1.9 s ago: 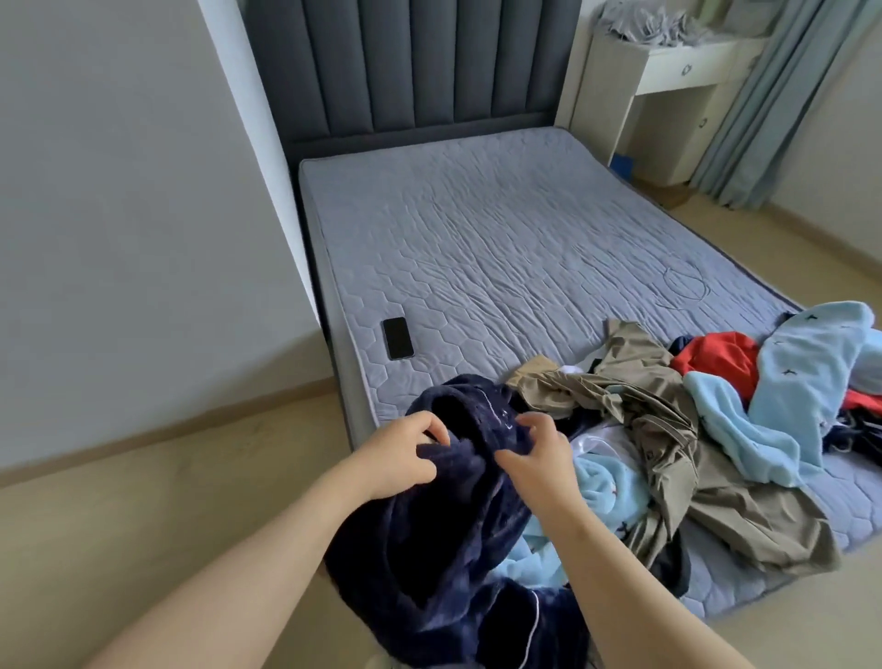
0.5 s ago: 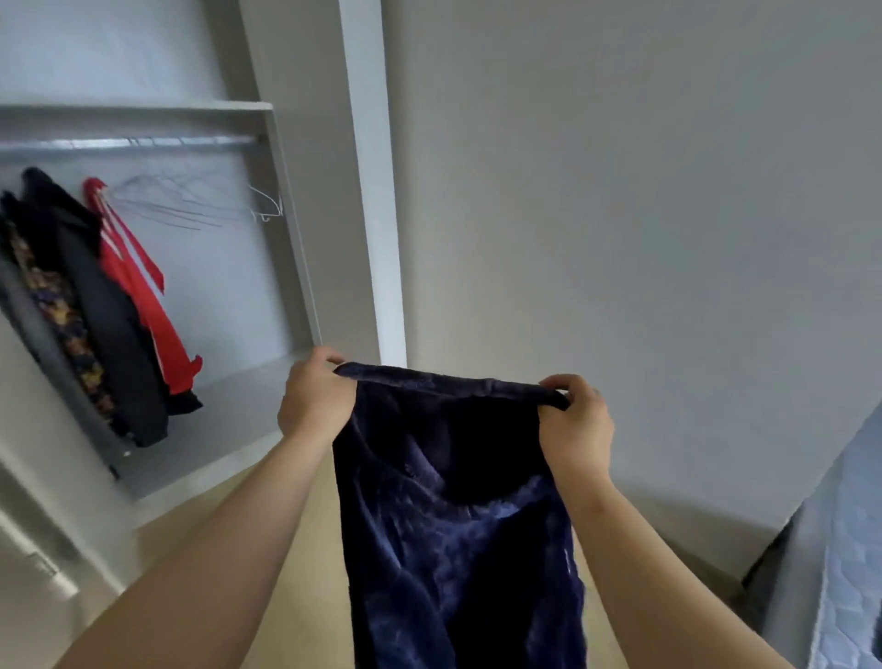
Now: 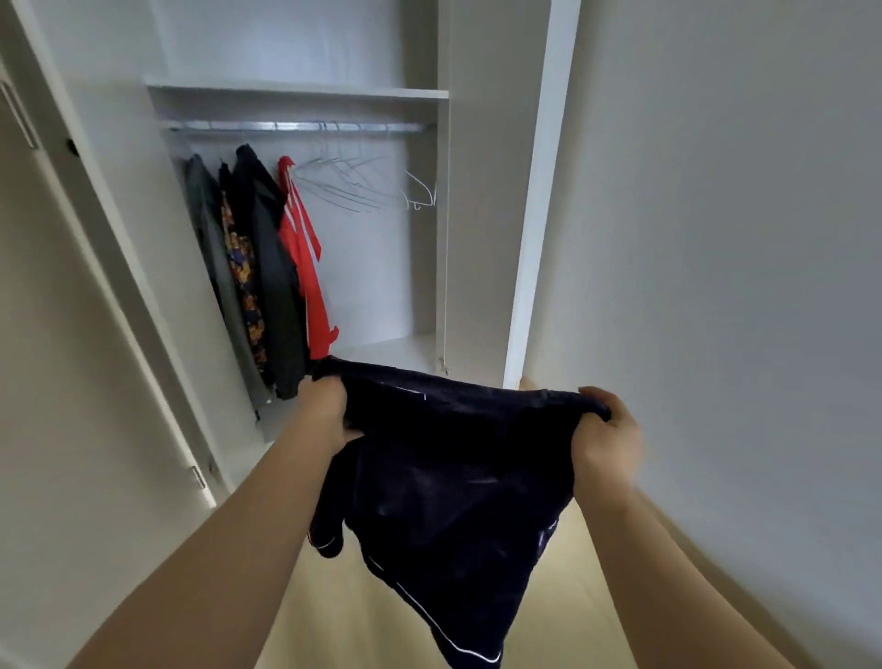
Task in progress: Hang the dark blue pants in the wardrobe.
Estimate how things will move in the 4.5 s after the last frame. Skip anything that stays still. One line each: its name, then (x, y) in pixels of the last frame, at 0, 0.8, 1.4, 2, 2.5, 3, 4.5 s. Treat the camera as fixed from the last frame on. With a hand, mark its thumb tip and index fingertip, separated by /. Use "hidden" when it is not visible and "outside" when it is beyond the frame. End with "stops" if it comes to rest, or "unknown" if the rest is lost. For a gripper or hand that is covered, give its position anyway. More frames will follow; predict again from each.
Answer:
dark blue velvet garment: (448, 490) (404, 346) (366, 296) (324, 250) (330, 233) (327, 223) (329, 235)
white wire hanger: hidden hidden hidden (331, 190) (331, 190) (328, 191) (325, 224)
left hand: (352, 377)/(352, 378) (321, 282)/(320, 260) (296, 258)/(290, 259) (281, 204)/(274, 197) (283, 189)/(273, 191) (291, 194)/(286, 199) (313, 199)/(303, 184)
right hand: (592, 430)/(572, 389) (455, 310)/(451, 302) (400, 265)/(406, 267) (357, 238)/(354, 235) (348, 197)/(345, 192) (333, 197)/(334, 189) (348, 238)/(355, 237)

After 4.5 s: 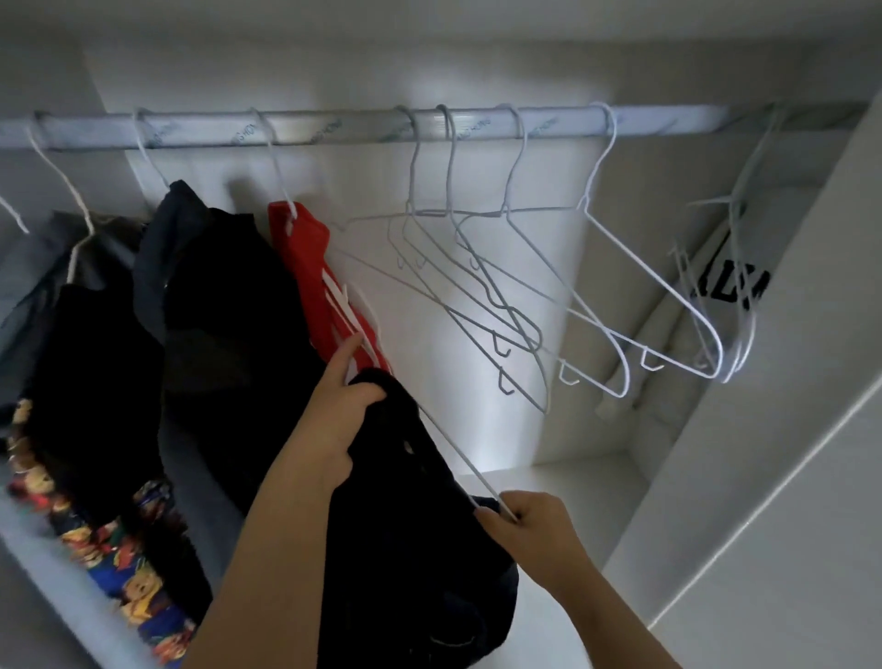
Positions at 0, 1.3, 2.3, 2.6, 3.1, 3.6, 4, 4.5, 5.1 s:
dark blue velvet garment: (413, 545) (536, 626) (453, 658) (497, 630) (532, 618) (518, 629) (490, 626) (475, 632) (493, 630)
white wire hanger: (418, 410) (529, 517) (540, 561) (540, 564) (558, 542) (582, 477) (513, 456) (483, 507) (486, 516)
left hand: (383, 384)/(360, 322) (492, 482)/(521, 455) (367, 507)/(353, 499) (478, 496)/(479, 491) (533, 490)/(522, 471) (543, 471)/(522, 452) (478, 459)/(470, 429) (446, 517)/(427, 494) (450, 522)/(449, 509)
right hand: (477, 506)/(505, 540) (517, 483)/(527, 485) (558, 522)/(609, 559) (529, 516)/(569, 545) (562, 489)/(592, 518) (540, 551)/(537, 546) (542, 592)/(563, 591) (595, 563)/(588, 557) (579, 545)/(580, 545)

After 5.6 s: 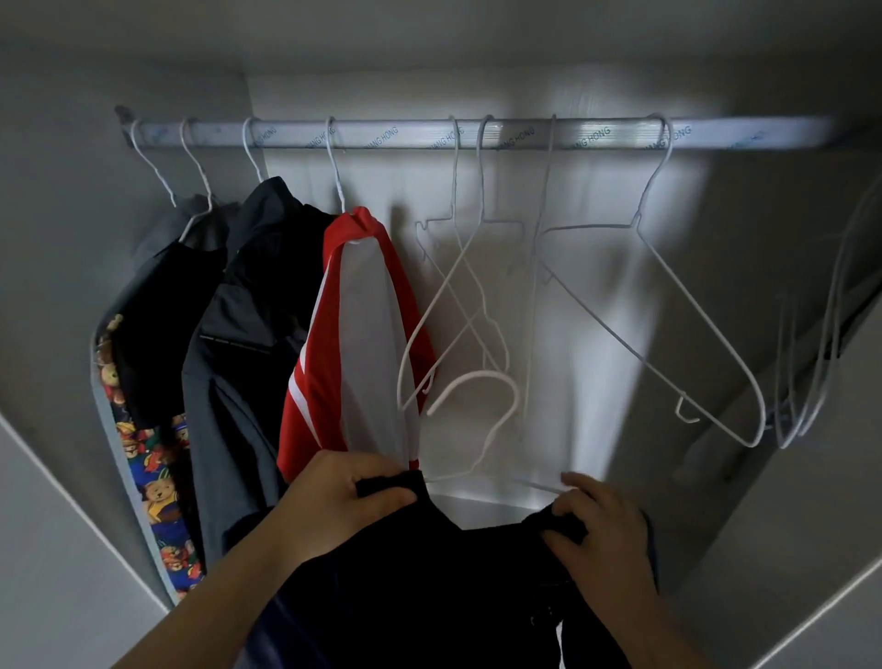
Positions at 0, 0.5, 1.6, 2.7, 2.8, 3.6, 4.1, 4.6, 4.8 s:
dark blue velvet garment: (448, 593) (437, 586) (463, 576) (415, 520) (408, 522) (448, 542) (470, 491) (465, 413) (456, 415)
white wire hanger: (469, 497) (478, 487) (518, 487) (381, 477) (344, 467) (330, 392) (293, 298) (343, 217) (360, 230)
red and white jacket: (354, 345) (354, 345) (354, 345) (325, 331) (328, 330) (307, 352) (255, 350) (280, 334) (271, 331)
left hand: (410, 491)/(428, 484) (417, 480)/(430, 462) (435, 472)/(413, 486) (283, 390)/(260, 352) (287, 397)/(286, 368) (212, 426)/(228, 428) (277, 281)/(290, 286) (313, 269)/(332, 251) (315, 267)/(322, 244)
right hand: (542, 532)/(548, 530) (522, 521)/(550, 507) (524, 478)/(556, 508) (428, 475)/(429, 498) (396, 473)/(390, 491) (384, 394)/(368, 385) (348, 287)/(331, 282) (373, 198)/(356, 188) (391, 220)/(371, 207)

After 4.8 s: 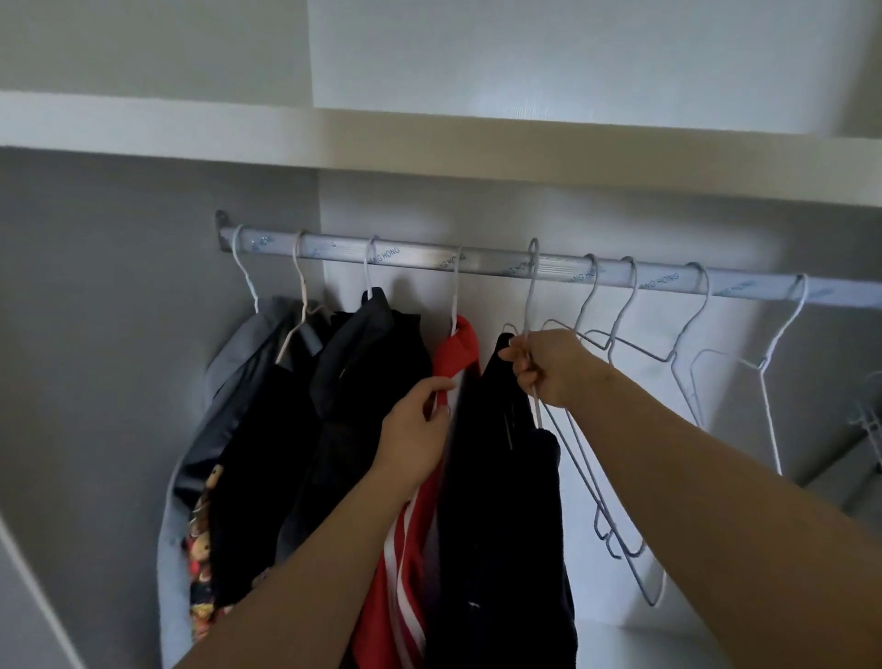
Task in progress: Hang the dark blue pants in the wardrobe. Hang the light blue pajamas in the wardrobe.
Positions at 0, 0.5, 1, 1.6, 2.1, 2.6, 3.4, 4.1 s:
dark blue velvet garment: (503, 524) (487, 553) (470, 655) (470, 655) hidden hidden hidden hidden
white wire hanger: (532, 386) (524, 384) (495, 402) hidden hidden hidden hidden hidden
red and white jacket: (420, 497) (441, 500) (410, 508) hidden hidden hidden hidden hidden
left hand: (440, 405)/(460, 385) (449, 416)/(466, 403) (550, 506)/(572, 504) unknown
right hand: (522, 356)/(512, 347) (524, 377)/(511, 372) (586, 556)/(579, 541) unknown

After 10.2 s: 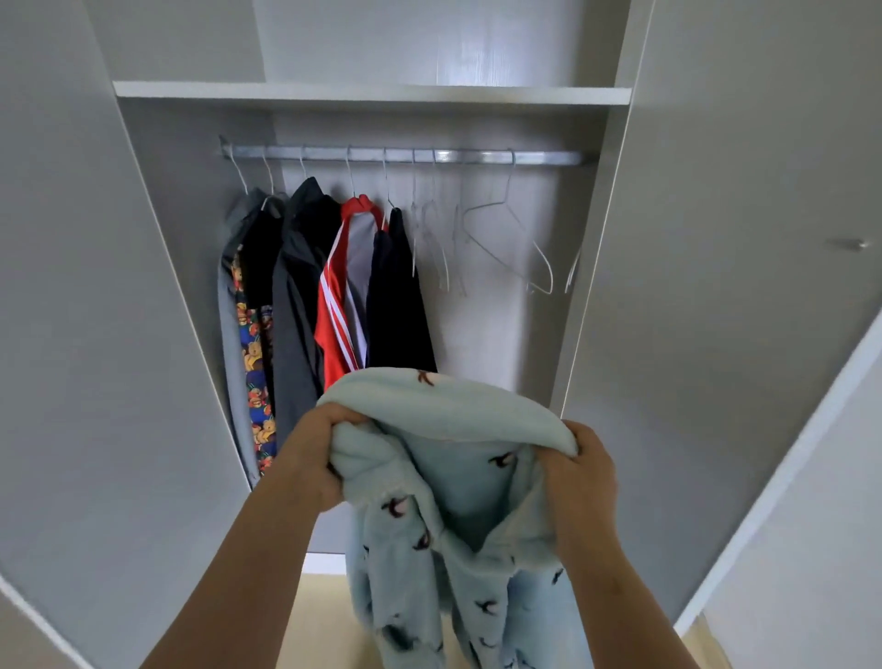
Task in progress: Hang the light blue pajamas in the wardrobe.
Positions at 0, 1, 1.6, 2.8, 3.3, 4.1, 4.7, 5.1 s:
light blue fleece pajamas: (455, 510) (353, 283) (362, 266) (316, 329) (342, 351) (346, 386) (343, 384) (354, 366)
white wire hanger: (416, 228) (416, 228) (414, 213) (383, 250) (429, 346) (439, 381) (436, 377) (435, 370)
left hand: (371, 420)/(382, 430) (308, 213)/(337, 225) (310, 207)/(341, 217) (283, 259)/(300, 266) (328, 278)/(344, 291) (337, 314)/(334, 318) (333, 309)/(328, 310) (361, 304)/(357, 297)
right hand: (544, 440)/(542, 418) (420, 252)/(415, 236) (413, 240)/(403, 227) (381, 311)/(396, 320) (447, 324)/(433, 340) (451, 365)/(471, 380) (446, 354)/(468, 368) (437, 343)/(463, 357)

